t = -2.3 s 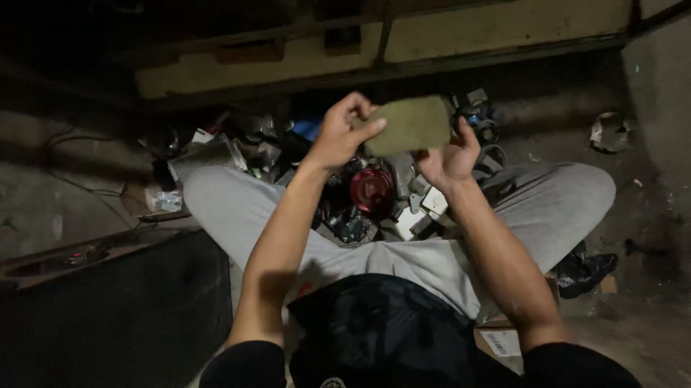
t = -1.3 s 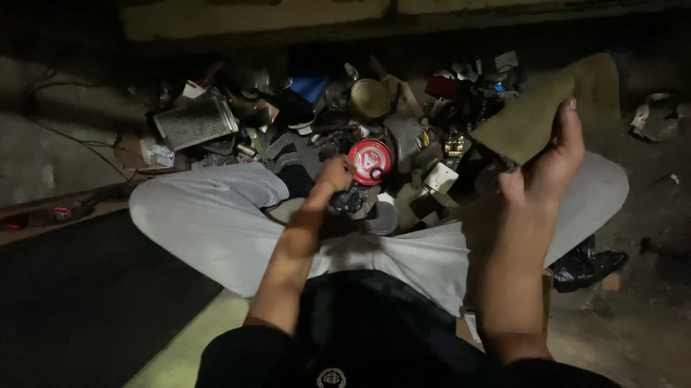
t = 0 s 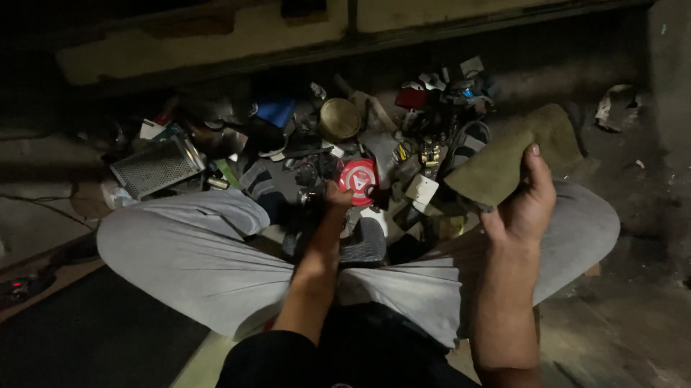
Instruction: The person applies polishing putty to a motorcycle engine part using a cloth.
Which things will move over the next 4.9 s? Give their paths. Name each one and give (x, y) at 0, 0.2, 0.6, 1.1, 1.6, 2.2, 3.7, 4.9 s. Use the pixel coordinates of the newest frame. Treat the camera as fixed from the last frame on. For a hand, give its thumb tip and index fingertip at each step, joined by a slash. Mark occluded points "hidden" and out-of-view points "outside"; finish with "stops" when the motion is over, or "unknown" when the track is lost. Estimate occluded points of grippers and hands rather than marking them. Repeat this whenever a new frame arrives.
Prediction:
olive green cloth: (512, 160) (512, 160) (514, 152) (510, 150) (520, 157) (494, 127) (400, 175) (361, 233)
red putty can: (358, 182) (363, 180) (354, 177) (346, 189) (353, 197) (369, 178) (351, 231) (344, 191)
left hand: (363, 183)/(351, 182) (362, 181)/(349, 180) (359, 180)/(328, 166) (353, 191)/(327, 175) (335, 178)/(317, 157) (326, 156)/(342, 142) (284, 168)/(365, 124) (297, 142)/(353, 117)
right hand: (538, 150)/(521, 138) (536, 151)/(520, 139) (538, 148)/(526, 136) (534, 149)/(532, 131) (543, 154)/(545, 128) (489, 138)/(493, 115) (435, 204)/(439, 165) (380, 232)/(347, 206)

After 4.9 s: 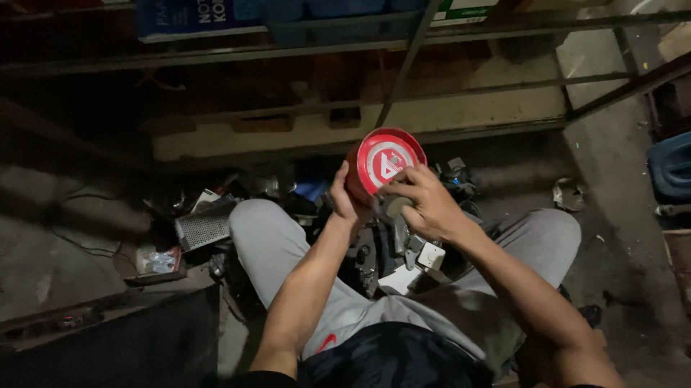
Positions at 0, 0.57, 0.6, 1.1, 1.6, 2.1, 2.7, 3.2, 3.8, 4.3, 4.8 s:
olive green cloth: (395, 207) (422, 160) (417, 154) (389, 139) (401, 156) (430, 158) (386, 190) (394, 183) (416, 172) (427, 164) (436, 174)
red putty can: (387, 165) (390, 172) (390, 173) (380, 165) (375, 159) (382, 163) (375, 154) (374, 155) (368, 159) (369, 164) (387, 171)
left hand: (343, 162)/(375, 153) (350, 164)/(382, 154) (351, 164)/(382, 153) (340, 161)/(371, 144) (336, 161)/(363, 144) (340, 158)/(371, 141) (332, 159)/(358, 145) (330, 160)/(355, 144) (321, 166)/(345, 144) (323, 176)/(341, 146) (358, 164)/(355, 148)
right hand: (409, 204)/(385, 186) (429, 175)/(423, 150) (428, 171)/(423, 143) (400, 154)/(404, 134) (405, 169)/(418, 168) (433, 158)/(434, 164) (394, 197)/(382, 178) (383, 198)/(372, 185) (432, 173)/(420, 153) (427, 152)/(428, 146) (423, 167)/(424, 170)

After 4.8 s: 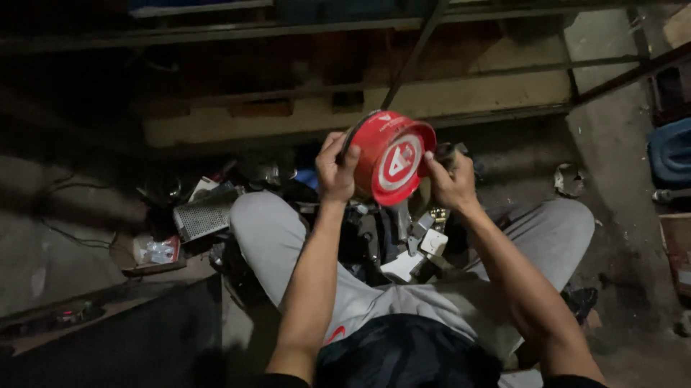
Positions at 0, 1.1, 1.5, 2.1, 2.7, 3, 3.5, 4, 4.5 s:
olive green cloth: (441, 162) (385, 192) (375, 189) (380, 206) (387, 179) (401, 180) (404, 176) (406, 184) (360, 194)
red putty can: (390, 157) (363, 144) (366, 144) (364, 142) (360, 143) (373, 136) (399, 135) (376, 130) (367, 128)
left hand: (359, 149)/(356, 130) (359, 166)/(319, 127) (366, 168)/(325, 128) (359, 164)/(323, 138) (351, 162)/(310, 133) (368, 164)/(336, 136) (387, 175)/(344, 130) (367, 160)/(319, 122) (358, 162)/(307, 121)
right hand: (427, 153)/(428, 156) (392, 167)/(391, 166) (382, 160)/(387, 156) (393, 179)/(391, 176) (384, 182)/(384, 164) (398, 186)/(400, 172) (388, 187)/(396, 168) (403, 192)/(399, 173) (356, 196)/(352, 182)

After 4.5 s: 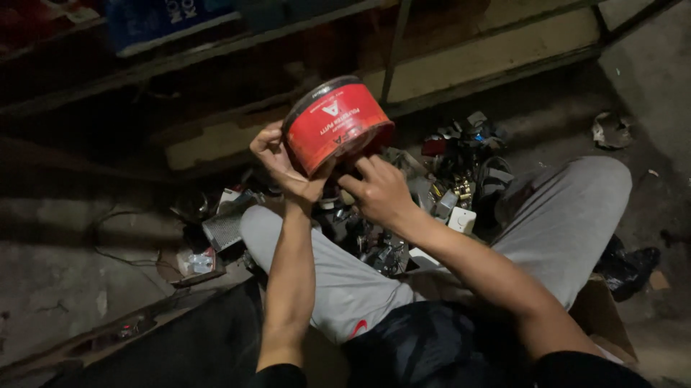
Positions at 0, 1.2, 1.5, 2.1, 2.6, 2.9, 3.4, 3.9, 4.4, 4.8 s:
olive green cloth: (350, 190) (398, 139) (396, 147) (398, 125) (380, 104) (416, 137) (431, 150) (416, 137) (410, 145) (421, 147)
red putty can: (338, 125) (347, 127) (350, 126) (357, 140) (374, 161) (388, 175) (388, 161) (379, 153) (372, 158) (385, 169)
left hand: (337, 159)/(278, 130) (328, 138)/(294, 117) (329, 135)/(304, 116) (331, 144)/(346, 122) (346, 149)/(369, 131) (353, 143)/(374, 148) (373, 164)/(386, 158) (356, 152)/(374, 139) (344, 155)/(350, 136) (360, 164)/(360, 130)
right hand: (348, 192)/(340, 179) (388, 136)/(393, 121) (389, 143)/(397, 132) (389, 134)/(377, 102) (384, 100)/(363, 104) (413, 150)/(399, 136) (427, 157)/(430, 137) (425, 137)/(427, 107) (417, 151)/(417, 125) (433, 151)/(426, 124)

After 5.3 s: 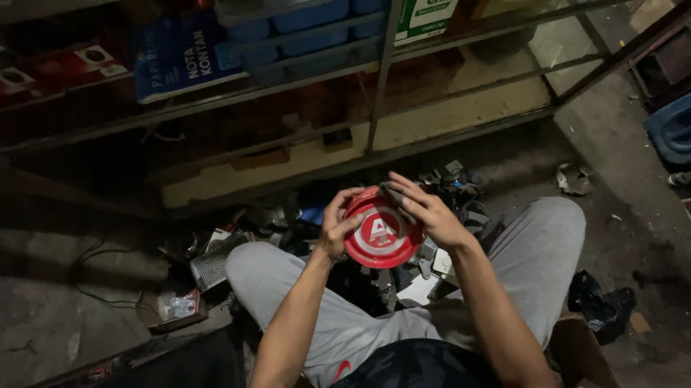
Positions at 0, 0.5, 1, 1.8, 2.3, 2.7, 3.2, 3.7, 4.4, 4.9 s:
olive green cloth: (395, 197) (387, 206) (372, 212) (410, 190) (403, 193) (414, 193) (392, 189) (409, 190) (377, 187) (408, 175)
red putty can: (381, 228) (376, 241) (376, 263) (383, 219) (396, 232) (374, 209) (379, 229) (374, 209) (376, 230) (384, 205)
left hand: (360, 218)/(363, 190) (361, 229)/(368, 202) (373, 228)/(361, 201) (359, 213)/(359, 188) (354, 201)/(358, 193) (352, 212)/(349, 195) (357, 217)/(363, 190) (357, 207)/(350, 189) (352, 205)/(363, 193) (345, 192)/(348, 187)
right hand: (403, 203)/(388, 190) (402, 223)/(388, 204) (390, 241)/(379, 220) (414, 199)/(411, 181) (406, 207)/(396, 193) (410, 204)/(402, 192) (397, 194)/(386, 181) (408, 194)/(401, 185) (388, 195)/(383, 181) (403, 185)/(404, 177)

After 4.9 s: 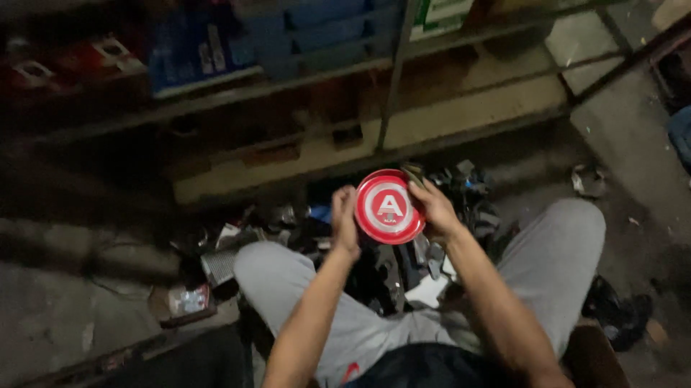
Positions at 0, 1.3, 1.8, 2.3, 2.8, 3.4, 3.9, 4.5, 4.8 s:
olive green cloth: (415, 176) (435, 205) (403, 215) (430, 200) (412, 213) (401, 231) (421, 206) (416, 208) (411, 218)
red putty can: (390, 206) (400, 220) (401, 256) (399, 228) (401, 252) (395, 275) (388, 238) stops
left hand: (350, 192)/(354, 187) (379, 214)/(375, 193) (388, 233)/(397, 217) (379, 216)/(376, 196) (376, 218)/(372, 210) (392, 244)/(392, 236) (366, 212)/(372, 210) (347, 204)/(351, 204) (393, 243)/(364, 195)
right hand: (410, 185)/(410, 178) (441, 207)/(427, 203) (408, 224)/(395, 207) (427, 204)/(422, 189) (414, 232)/(404, 209) (400, 247)/(385, 223) (415, 210)/(403, 199) (428, 207)/(413, 191) (423, 206)/(407, 192)

